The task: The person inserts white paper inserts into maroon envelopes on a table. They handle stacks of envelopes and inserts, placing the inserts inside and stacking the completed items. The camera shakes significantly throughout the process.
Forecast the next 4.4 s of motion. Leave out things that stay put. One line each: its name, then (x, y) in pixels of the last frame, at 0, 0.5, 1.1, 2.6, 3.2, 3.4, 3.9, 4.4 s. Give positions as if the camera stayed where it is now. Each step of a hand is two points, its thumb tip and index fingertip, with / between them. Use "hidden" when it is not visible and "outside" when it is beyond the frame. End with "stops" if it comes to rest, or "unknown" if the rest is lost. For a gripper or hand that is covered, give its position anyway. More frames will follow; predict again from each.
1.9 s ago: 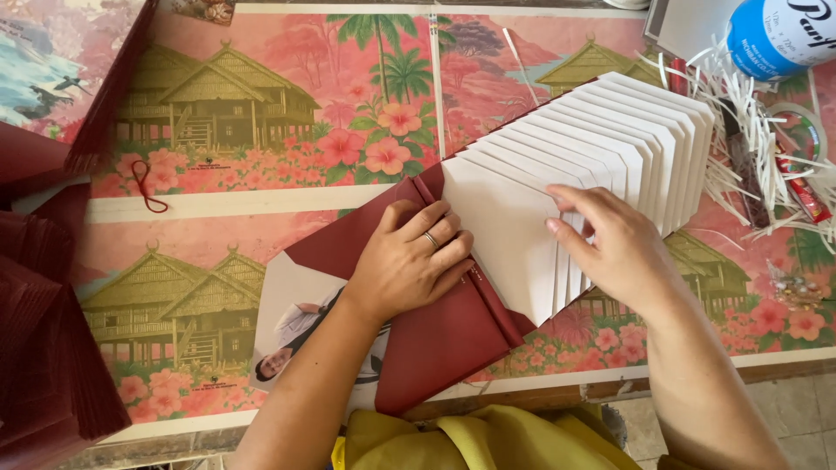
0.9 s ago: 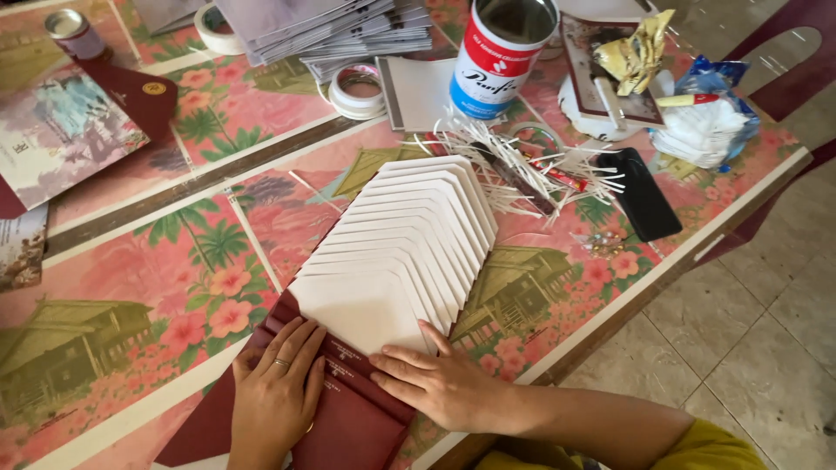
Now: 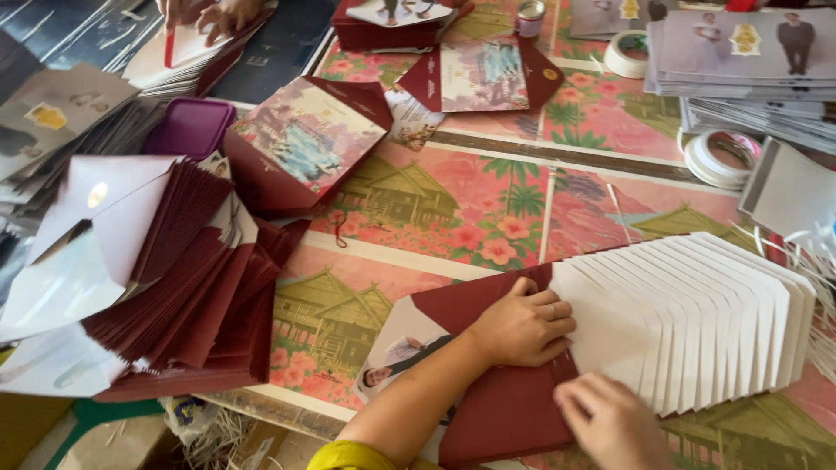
fanned stack of maroon envelopes with white flaps: (555, 346) (555, 351) (547, 347) (570, 335) (561, 335) (562, 336) (564, 337) (566, 343)
left hand: (571, 338)/(561, 331) (576, 338)/(565, 336) (559, 329)/(552, 330) (593, 355)/(603, 313) (599, 351)/(591, 316) (595, 353)/(593, 321) (584, 334)/(604, 303) (606, 331)/(604, 323)
right hand: (570, 389)/(568, 390) (651, 330)/(658, 311) (565, 340)/(554, 314) (649, 320)/(652, 301) (680, 299)/(664, 290) (622, 321)/(602, 290) (614, 333)/(599, 311) (585, 391)/(577, 386)

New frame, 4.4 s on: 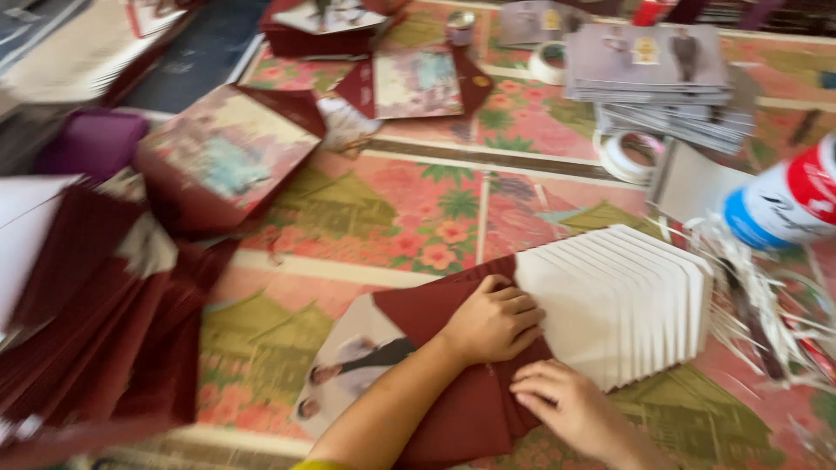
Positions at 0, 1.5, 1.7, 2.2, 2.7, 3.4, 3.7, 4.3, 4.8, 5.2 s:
left hand: (537, 330)/(535, 322) (556, 335)/(546, 312) (550, 328)/(537, 318) (559, 328)/(558, 304) (550, 324)/(540, 316) (564, 316)/(555, 308) (562, 307)/(548, 312) (575, 319)/(567, 299) (577, 306)/(559, 303) (581, 306)/(573, 291)
right hand: (524, 391)/(517, 387) (621, 289)/(611, 283) (571, 300)/(557, 284) (615, 299)/(608, 286) (570, 309)/(557, 289) (617, 293)/(603, 282) (557, 326)/(547, 308) (660, 271)/(638, 265) (591, 302)/(580, 287) (610, 302)/(598, 292)

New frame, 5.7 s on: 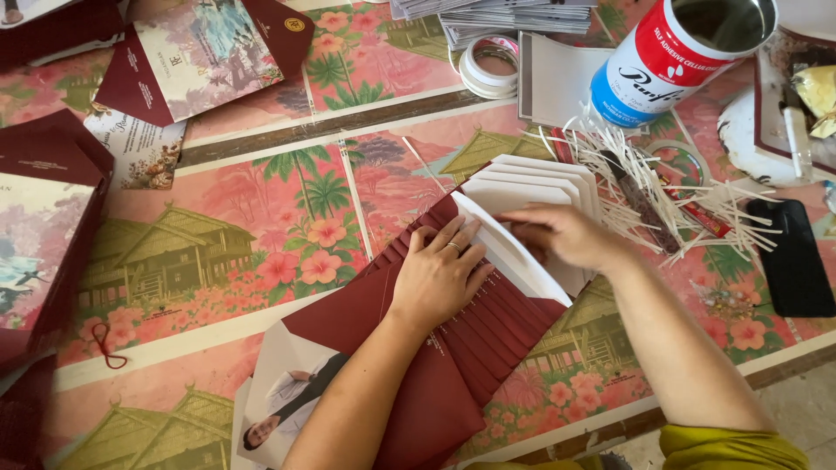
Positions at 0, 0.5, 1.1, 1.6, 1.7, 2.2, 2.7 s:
fanned stack of maroon envelopes with white flaps: (421, 316) (425, 313) (427, 314) (431, 312) (429, 311) (433, 306) (437, 303)
left hand: (491, 262)/(476, 254) (498, 257)/(491, 234) (493, 252)/(482, 256) (510, 251)/(497, 241) (508, 247)/(496, 239) (523, 249)/(514, 226) (523, 244)/(509, 242)
right hand: (521, 224)/(500, 215) (534, 223)/(520, 217) (505, 263)/(477, 242) (583, 196)/(569, 192) (564, 213)/(541, 201) (567, 207)/(554, 194) (522, 237)/(502, 217)

